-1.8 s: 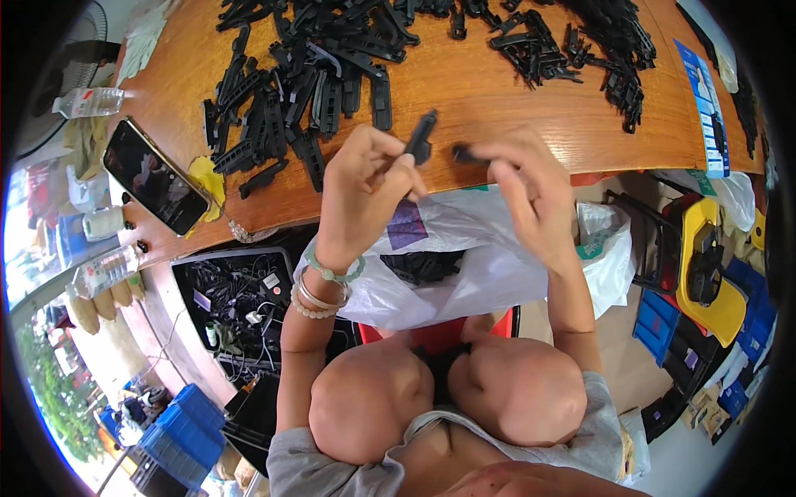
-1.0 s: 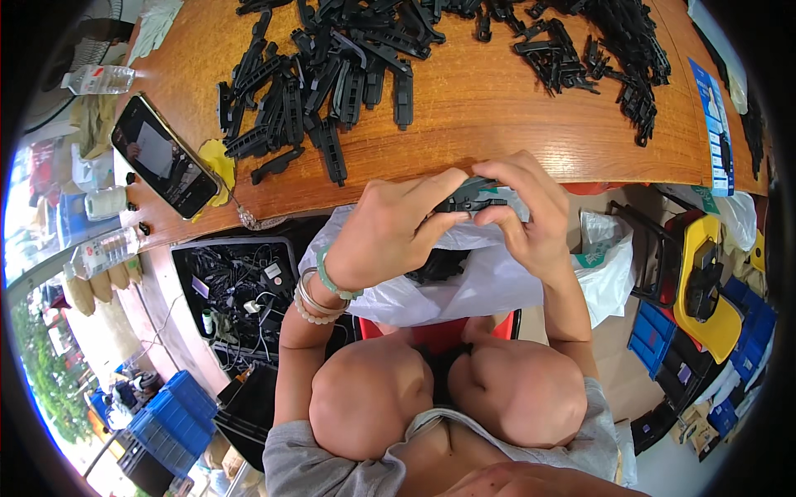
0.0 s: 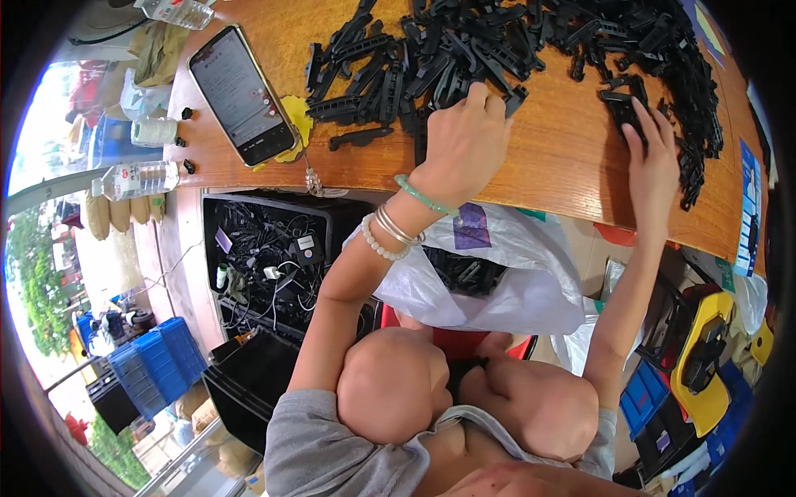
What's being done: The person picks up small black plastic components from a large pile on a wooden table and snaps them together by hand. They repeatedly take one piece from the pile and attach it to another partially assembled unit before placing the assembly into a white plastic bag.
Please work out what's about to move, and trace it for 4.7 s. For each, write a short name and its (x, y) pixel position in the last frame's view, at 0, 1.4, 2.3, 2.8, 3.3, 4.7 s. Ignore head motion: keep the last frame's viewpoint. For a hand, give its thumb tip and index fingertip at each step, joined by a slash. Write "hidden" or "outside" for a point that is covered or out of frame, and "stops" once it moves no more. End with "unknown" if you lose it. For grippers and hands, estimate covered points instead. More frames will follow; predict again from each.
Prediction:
long black plastic lever: (512, 102) (505, 172) (524, 179) (533, 198) (538, 207) hidden
small black plastic clip: hidden (613, 152) (550, 198) (535, 214) (545, 223) hidden
left hand: (513, 123)/(494, 109) (499, 183)/(516, 159) (518, 162)/(541, 161) (536, 221)/(541, 184) (524, 225)/(536, 187) (483, 73)/(489, 64)
right hand: (635, 122)/(639, 102) (608, 143)/(608, 136) (553, 214)/(554, 199) (548, 216)/(558, 203) (547, 215)/(562, 187) (552, 221)/(551, 210)

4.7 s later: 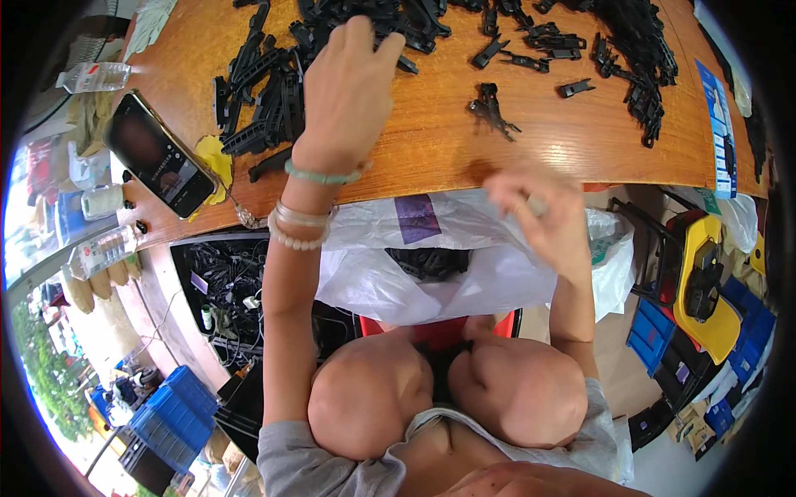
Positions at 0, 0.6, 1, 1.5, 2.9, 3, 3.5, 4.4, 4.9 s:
long black plastic lever: hidden (383, 81) (480, 146) (474, 176) hidden hidden hidden hidden hidden
small black plastic clip: (483, 111) (485, 105) (490, 172) (484, 193) hidden hidden hidden hidden hidden
long black plastic lever: hidden hidden hidden hidden (475, 142) (478, 147) (476, 172) (485, 175) hidden
small black plastic clip: hidden hidden (490, 111) (490, 111) (470, 177) (473, 178) (489, 193) (499, 187) hidden
left hand: (383, 58)/(388, 47) (379, 68)/(384, 43) (460, 138)/(467, 134) (466, 202)/(470, 156) (445, 143)/(455, 124) (452, 153)/(469, 139) (469, 197)/(470, 159) (479, 201)/(483, 160) (399, 78)/(411, 62)
right hand: (494, 196)/(490, 184) (501, 104)/(504, 85) (482, 178)/(487, 161) (486, 183)/(497, 157) (494, 174)/(493, 158) (497, 178)/(496, 162) (497, 182)/(509, 149) (494, 187)/(503, 160) (561, 132)/(555, 109)

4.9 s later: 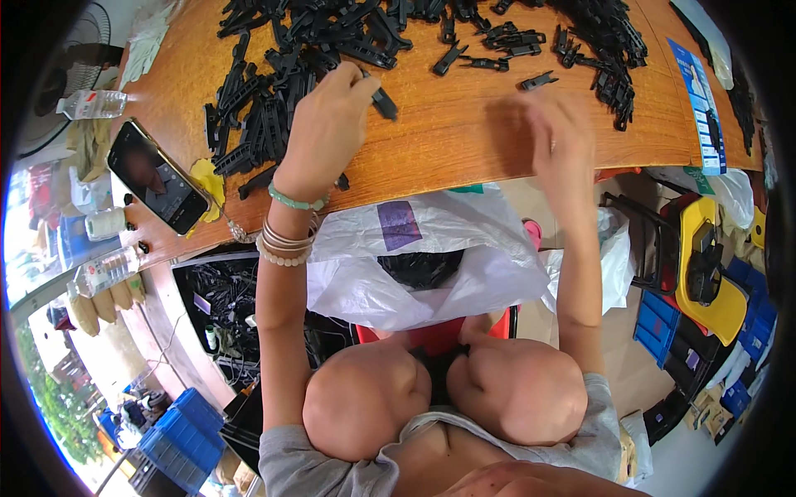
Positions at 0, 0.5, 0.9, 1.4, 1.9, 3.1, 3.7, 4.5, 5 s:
long black plastic lever: (378, 97) (414, 156) (436, 167) (442, 181) (446, 177) (440, 187) hidden hidden hidden
small black plastic clip: (537, 82) (451, 191) (441, 181) (459, 190) (452, 191) (455, 190) hidden hidden hidden
long black plastic lever: (341, 181) (341, 181) (341, 181) (341, 181) (341, 181) (341, 181) (329, 165) (381, 155) (442, 162)
small black plastic clip: (486, 63) (486, 63) (486, 63) (486, 63) (486, 63) (486, 63) (486, 63) (489, 114) (451, 179)
left hand: (366, 95)/(376, 79) (406, 140)/(415, 133) (448, 188)/(445, 153) (447, 206)/(444, 159) (445, 205)/(440, 163) (443, 207)/(439, 170) (317, 174)/(325, 151) (381, 158)/(367, 143) (426, 175)/(432, 153)
right hand: (525, 126)/(517, 105) (470, 180)/(464, 161) (466, 181)/(456, 160) (455, 197)/(454, 142) (458, 196)/(466, 181) (449, 195)/(451, 166) (465, 172)/(460, 155) (486, 118)/(486, 79) (458, 181)/(452, 162)

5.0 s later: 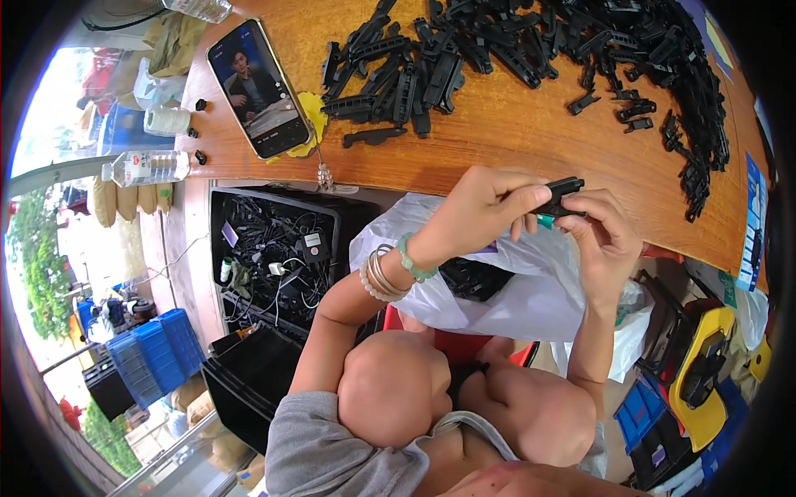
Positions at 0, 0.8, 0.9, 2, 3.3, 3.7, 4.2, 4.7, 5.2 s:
long black plastic lever: (552, 191) (549, 208) (550, 207) hidden hidden hidden hidden hidden hidden
long black plastic lever: hidden hidden hidden (471, 87) (561, 168) (560, 191) (555, 205) (550, 221) hidden
small black plastic clip: (582, 102) (582, 102) (582, 102) (581, 106) (574, 187) (568, 204) (565, 220) (565, 227) hidden
left hand: (541, 197)/(547, 179) (537, 225)/(546, 198) (535, 222)/(545, 194) (475, 90)/(458, 57) (550, 157)/(557, 148) (562, 211)/(569, 181) (540, 229)/(550, 188) (543, 234)/(557, 203) (520, 124)/(511, 115)
right hand: (560, 214)/(565, 196) (555, 220)/(564, 195) (552, 218)/(560, 193) (607, 135)/(597, 105) (587, 197)/(589, 180) (574, 207)/(582, 193) (559, 224)/(580, 203) (553, 229)/(572, 203) (605, 180)/(601, 163)

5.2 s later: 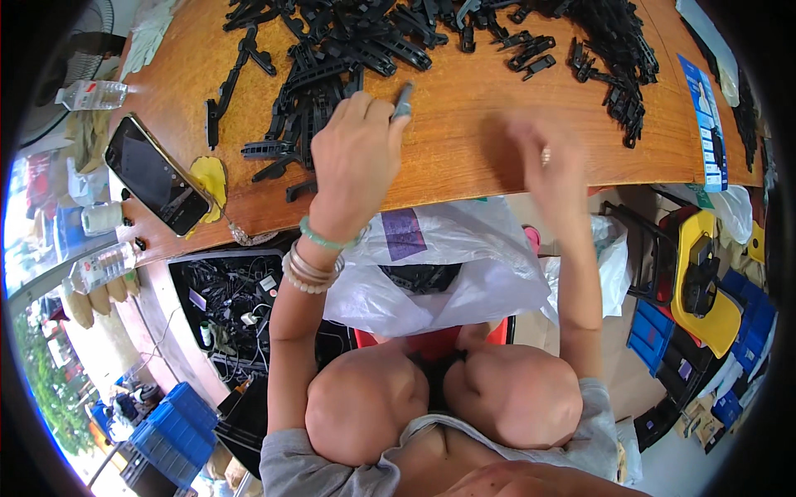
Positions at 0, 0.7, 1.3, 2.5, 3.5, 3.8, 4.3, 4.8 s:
long black plastic lever: (402, 103) (442, 164) (464, 197) hidden hidden hidden hidden hidden
small black plastic clip: (537, 67) (460, 190) (479, 209) hidden hidden hidden hidden hidden
long black plastic lever: hidden (368, 92) (368, 92) (410, 106) (451, 174) (454, 178) (454, 195) hidden
small black plastic clip: hidden hidden hidden (491, 90) (468, 189) (466, 194) (470, 199) hidden
left hand: (399, 116)/(387, 110) (431, 165)/(441, 150) (454, 215)/(461, 177) (383, 120)/(390, 104) (436, 174)/(450, 159) (446, 205)/(448, 169) (448, 211)/(453, 178) (297, 75)/(297, 61)
right hand: (513, 138)/(503, 121) (474, 185)/(463, 172) (472, 206)/(482, 173) (512, 94)/(507, 79) (471, 189)/(468, 177) (467, 191)/(473, 163) (466, 201)/(471, 173) (474, 224)/(471, 210)

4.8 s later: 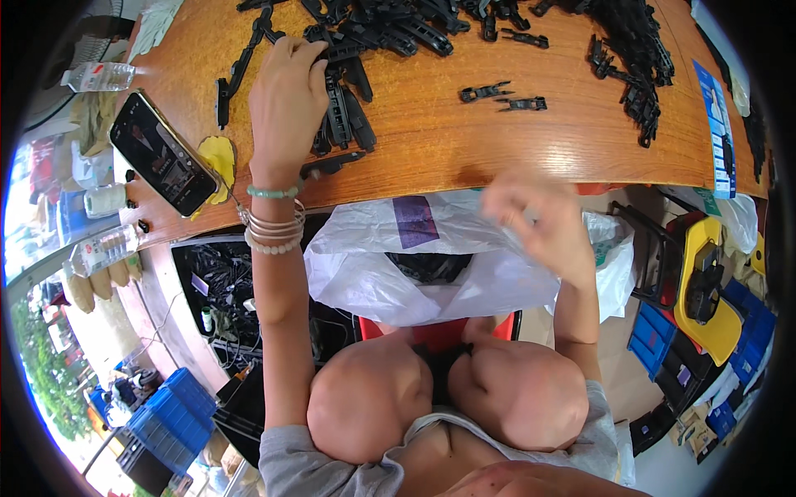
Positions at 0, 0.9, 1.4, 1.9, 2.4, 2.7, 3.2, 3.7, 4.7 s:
long black plastic lever: (326, 55) (454, 143) (471, 166) (473, 184) hidden hidden hidden hidden hidden
small black plastic clip: (524, 104) (485, 185) (485, 183) (487, 188) hidden hidden hidden hidden hidden
long black plastic lever: hidden hidden hidden hidden hidden (370, 102) (452, 141) (455, 161) (458, 209)
small black plastic clip: (485, 92) (485, 92) (485, 92) (485, 92) (485, 92) (488, 91) (470, 171) (466, 174) (475, 211)
left hand: (318, 53)/(318, 39) (434, 137)/(450, 115) (471, 198)/(470, 151) (466, 199)/(473, 162) (315, 128)/(326, 106) (348, 110)/(368, 80) (432, 145)/(440, 120) (466, 190)/(467, 149) (448, 204)/(449, 171)
right hand: (494, 214)/(491, 199) (496, 190)/(488, 170) (488, 181)/(497, 148) (484, 190)/(490, 162) (474, 248)/(470, 227) (511, 99)/(503, 83) (497, 169)/(487, 145) (497, 171)/(483, 154) (475, 215)/(476, 189)

